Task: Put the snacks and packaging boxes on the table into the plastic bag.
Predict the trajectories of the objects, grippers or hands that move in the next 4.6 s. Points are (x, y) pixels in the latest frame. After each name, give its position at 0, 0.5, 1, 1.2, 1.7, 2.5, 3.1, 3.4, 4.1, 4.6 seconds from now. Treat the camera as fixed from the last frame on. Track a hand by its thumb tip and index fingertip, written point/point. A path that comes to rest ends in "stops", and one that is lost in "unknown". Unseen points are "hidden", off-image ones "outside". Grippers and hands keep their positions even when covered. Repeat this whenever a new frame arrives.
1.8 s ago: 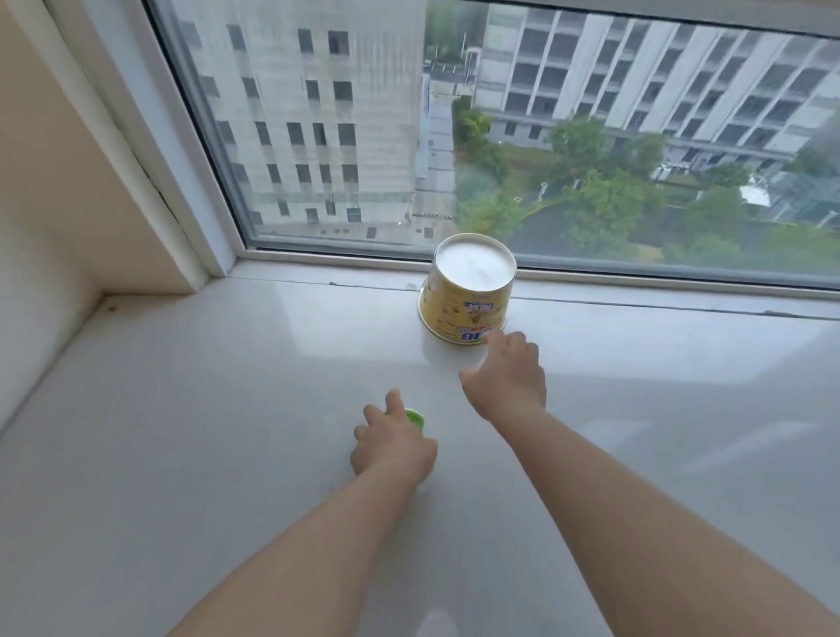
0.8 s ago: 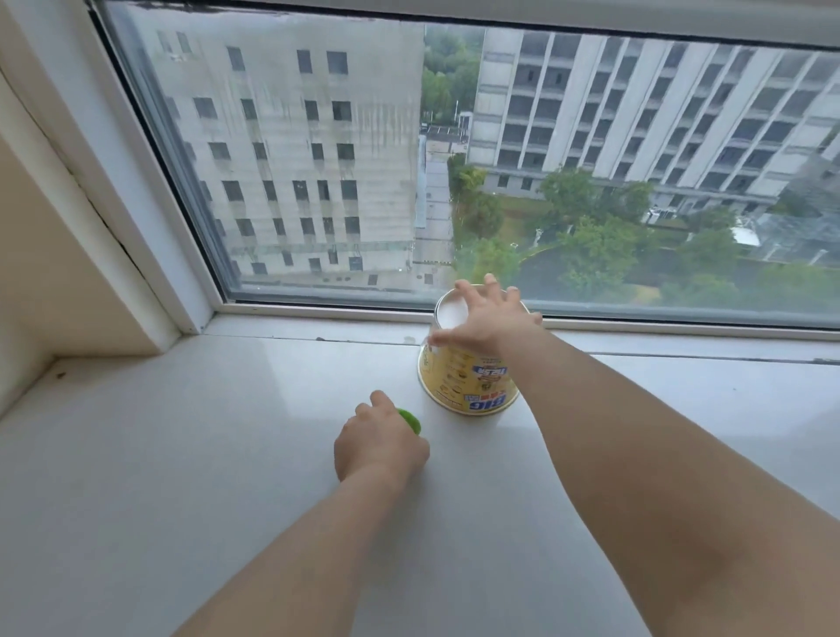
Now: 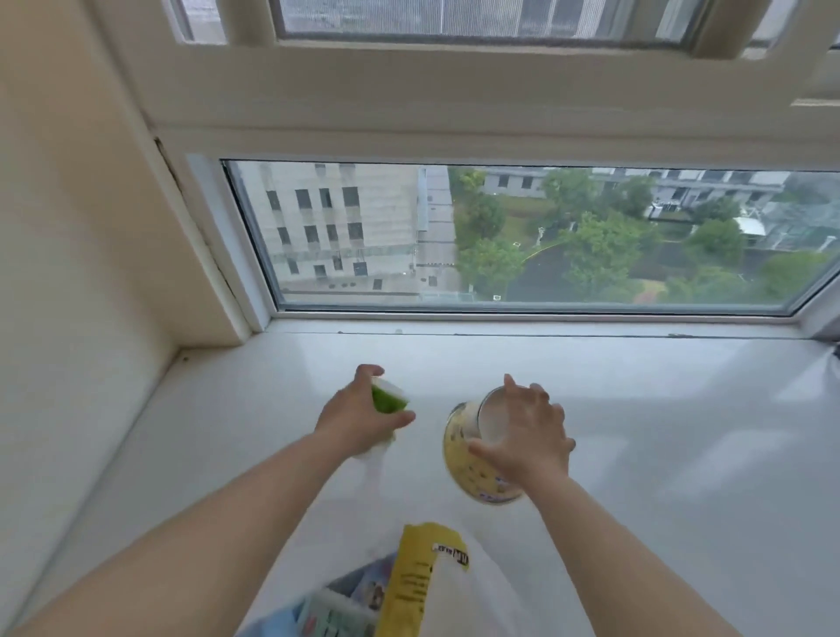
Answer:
small green bottle with white cap: (386, 405) (365, 620) (355, 595) (385, 603) outside outside stops
yellow instant noodle cup: (486, 447) (555, 532) outside outside outside outside outside outside outside outside
white plastic bag of snacks: (420, 598) (420, 598) (420, 598) (420, 598) (420, 598) (420, 598) (426, 629) (422, 630) outside outside
left hand: (415, 409)/(381, 369) outside/(381, 546) (365, 591)/(350, 548) (392, 621)/(387, 550) outside (448, 584)/(545, 570) (579, 576)/(540, 591) (626, 614)/(602, 626) outside outside
right hand: (467, 436)/(511, 374) (538, 506)/(643, 407) outside/(808, 528) outside/(827, 556) outside/(566, 634) unknown

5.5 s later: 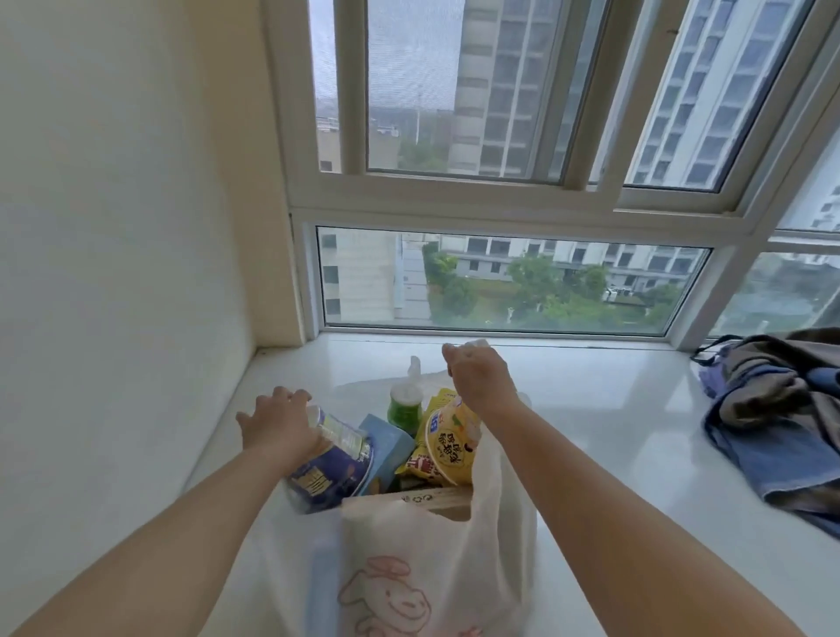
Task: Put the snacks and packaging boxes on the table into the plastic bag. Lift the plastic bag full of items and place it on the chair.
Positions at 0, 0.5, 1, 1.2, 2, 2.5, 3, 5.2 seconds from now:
small green bottle with white cap: (404, 410) (404, 410) (404, 410) (415, 404) (441, 383) (466, 393) (427, 486) hidden
yellow instant noodle cup: (457, 441) (457, 441) (457, 441) (479, 428) (518, 415) (562, 443) (607, 546) hidden
white plastic bag of snacks: (407, 519) (388, 557) (411, 562) (465, 548) (562, 457) (761, 548) outside hidden
left hand: (325, 425)/(302, 397) (282, 494)/(287, 502) (266, 346)/(270, 351) (339, 299)/(343, 319) (383, 286)/(387, 279) (417, 305)/(447, 313) (337, 394)/(398, 394) unknown
right hand: (450, 345)/(454, 376) (439, 354)/(444, 384) (486, 341)/(486, 349) (525, 314)/(522, 318) (566, 290)/(556, 300) (571, 304)/(566, 310) (519, 312)/(525, 339) unknown

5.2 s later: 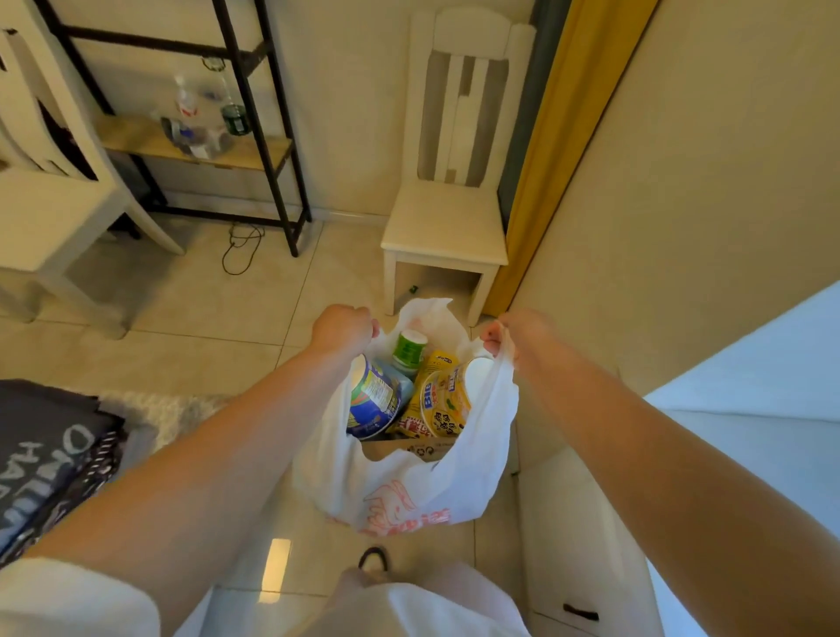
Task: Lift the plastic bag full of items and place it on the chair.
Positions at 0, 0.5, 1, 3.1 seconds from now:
small green bottle with white cap: (411, 348) (422, 250) (433, 157) (465, 75)
yellow instant noodle cup: (451, 398) (450, 286) (461, 187) (484, 100)
white plastic bag of snacks: (409, 433) (421, 314) (434, 212) (462, 109)

